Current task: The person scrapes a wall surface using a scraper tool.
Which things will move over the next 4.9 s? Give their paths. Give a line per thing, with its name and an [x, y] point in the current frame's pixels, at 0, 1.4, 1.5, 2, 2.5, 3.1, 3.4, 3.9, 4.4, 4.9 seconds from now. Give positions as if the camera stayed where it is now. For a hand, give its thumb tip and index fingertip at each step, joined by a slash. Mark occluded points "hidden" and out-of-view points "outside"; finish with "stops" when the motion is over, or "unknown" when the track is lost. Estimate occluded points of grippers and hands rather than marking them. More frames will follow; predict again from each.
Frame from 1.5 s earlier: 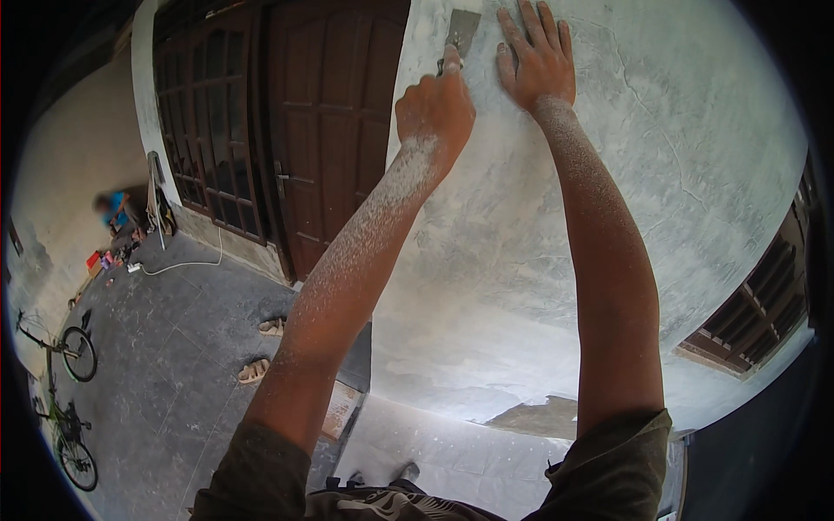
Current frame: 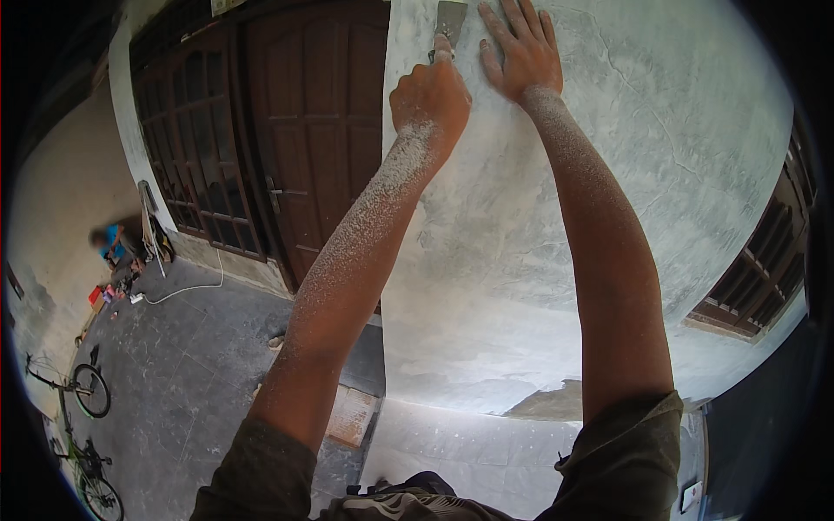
metal paint scraper: [448, 25] [452, 35] [450, 24] [456, 42] [453, 29] [455, 36] [452, 25] [455, 42] [461, 24] [464, 20]
left hand: [451, 76]/[439, 49] [456, 85]/[443, 57] [456, 74]/[442, 45] [455, 88]/[443, 58] [455, 80]/[443, 51] [453, 82]/[443, 52] [453, 74]/[443, 43] [453, 89]/[443, 57] [460, 79]/[450, 47] [466, 74]/[455, 41]

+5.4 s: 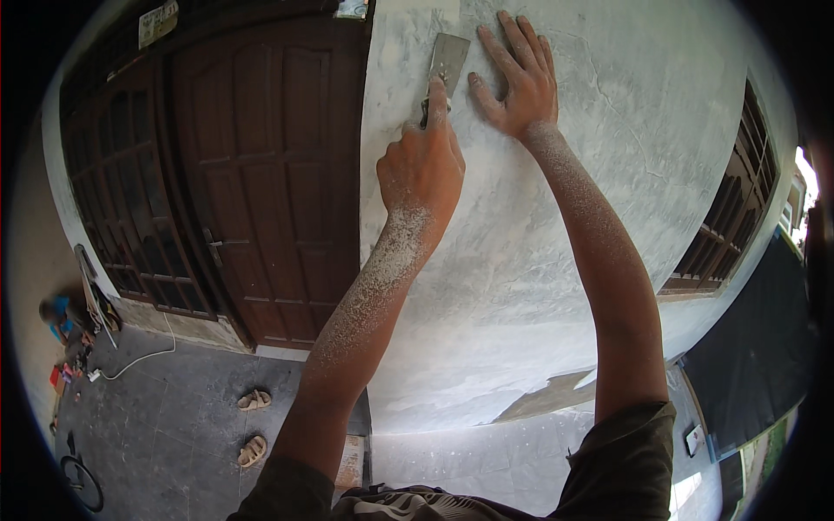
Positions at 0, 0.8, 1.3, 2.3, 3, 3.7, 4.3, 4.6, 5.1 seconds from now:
metal paint scraper: [446, 63] [444, 55] [447, 40] [450, 50] [457, 57] [453, 62] [449, 36] [443, 42] [447, 45]
left hand: [444, 119]/[430, 81] [444, 117]/[428, 81] [451, 104]/[432, 66] [448, 115]/[433, 71] [454, 113]/[438, 75] [453, 116]/[435, 78] [448, 99]/[432, 60] [442, 104]/[426, 66] [445, 106]/[429, 63]

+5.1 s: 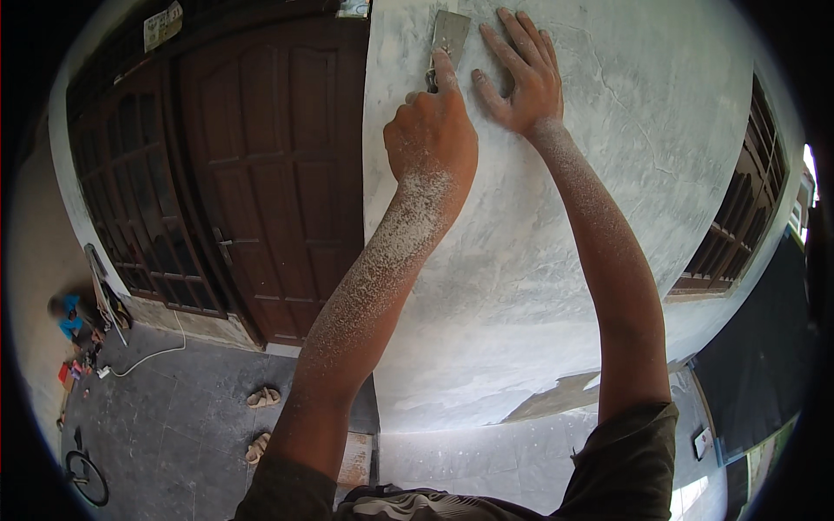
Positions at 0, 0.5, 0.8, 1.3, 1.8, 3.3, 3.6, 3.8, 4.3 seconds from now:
metal paint scraper: [448, 40] [444, 54] [443, 35] [447, 48] [450, 32] [457, 37] [452, 53] [460, 27] [463, 43]
left hand: [448, 102]/[430, 59] [438, 121]/[422, 74] [441, 105]/[423, 56] [451, 113]/[429, 68] [460, 98]/[433, 51] [457, 94]/[441, 54] [452, 118]/[434, 74] [460, 94]/[439, 42] [460, 102]/[444, 61]

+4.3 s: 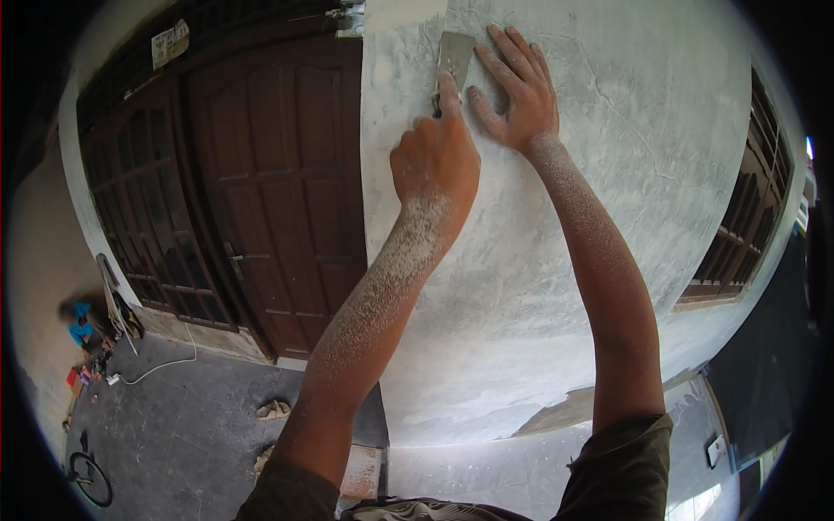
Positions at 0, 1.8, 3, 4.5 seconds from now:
metal paint scraper: [453, 61] [427, 43] [431, 42] [435, 42]
left hand: [454, 120]/[437, 80] [436, 100]/[415, 61] [442, 105]/[416, 59] [443, 105]/[420, 63]

